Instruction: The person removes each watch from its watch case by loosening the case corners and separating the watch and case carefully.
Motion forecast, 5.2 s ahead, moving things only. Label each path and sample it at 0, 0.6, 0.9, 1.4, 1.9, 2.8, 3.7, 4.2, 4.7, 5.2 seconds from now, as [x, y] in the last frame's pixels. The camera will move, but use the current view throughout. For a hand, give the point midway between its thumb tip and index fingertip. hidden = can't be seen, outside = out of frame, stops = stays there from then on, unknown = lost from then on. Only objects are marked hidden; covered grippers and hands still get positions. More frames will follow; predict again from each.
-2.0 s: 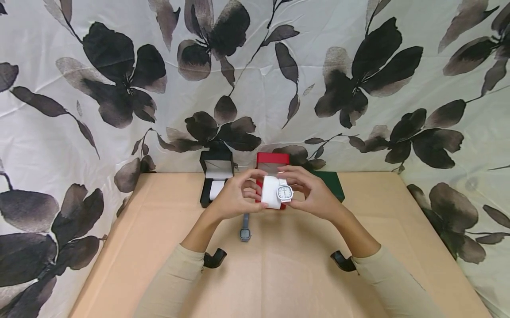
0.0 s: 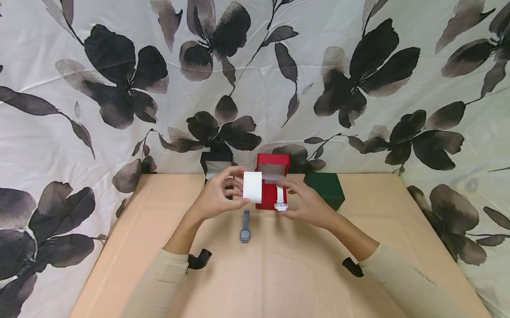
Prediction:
white wristwatch: [280, 202] [276, 217] [274, 222] [273, 227] [274, 226] [274, 232] stops
white watch cushion: [253, 186] [250, 188] [249, 189] [249, 189] [250, 186] [249, 186] [256, 188] [260, 183] [265, 184] [269, 183]
left hand: [253, 187] [251, 188] [250, 188] [249, 188] [250, 187] [249, 187] [258, 188] [262, 183] [267, 182] [271, 182]
right hand: [285, 198] [280, 215] [276, 220] [276, 226] [277, 226] [279, 224] [290, 192] [289, 187] stops

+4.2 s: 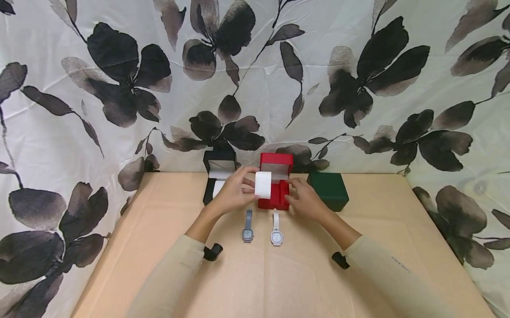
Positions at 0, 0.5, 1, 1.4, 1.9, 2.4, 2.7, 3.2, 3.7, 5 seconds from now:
white watch cushion: [263, 185] [267, 185] [272, 184] [272, 187] [275, 189] [275, 191] [275, 192] [274, 192] [274, 194] [275, 189]
left hand: [265, 184] [269, 183] [274, 183] [275, 185] [278, 188] [278, 190] [278, 190] [278, 191] [278, 193] [278, 188]

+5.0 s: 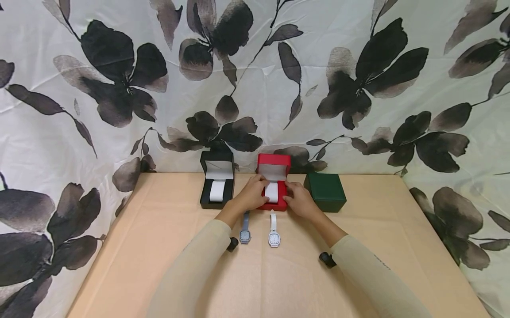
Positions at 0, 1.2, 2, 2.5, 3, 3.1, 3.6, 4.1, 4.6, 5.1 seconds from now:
left hand: [276, 191] [275, 193] [280, 190] [292, 196] [308, 203] [311, 204] [317, 206] [320, 206] stops
right hand: [290, 189] [290, 192] [303, 188] [315, 191] [331, 194] [335, 193] [337, 195] stops

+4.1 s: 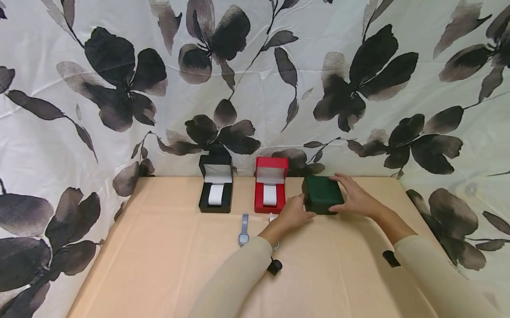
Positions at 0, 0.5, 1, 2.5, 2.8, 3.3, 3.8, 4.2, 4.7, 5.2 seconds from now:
right hand: [336, 194] [336, 195] [335, 195] [336, 192] [335, 189] [336, 187] [337, 183] [336, 180] [336, 174] [337, 169]

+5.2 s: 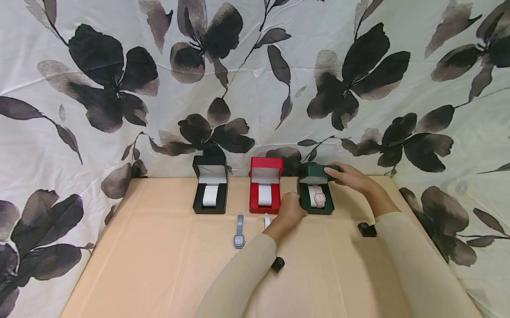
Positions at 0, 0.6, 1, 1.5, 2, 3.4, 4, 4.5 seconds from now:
left hand: [311, 206] [311, 206] [311, 205] [313, 202] [313, 207] [315, 197] [318, 195] [320, 193]
right hand: [332, 168] [335, 161] [338, 157] [340, 158] [342, 163] [340, 189] [336, 193] [336, 192]

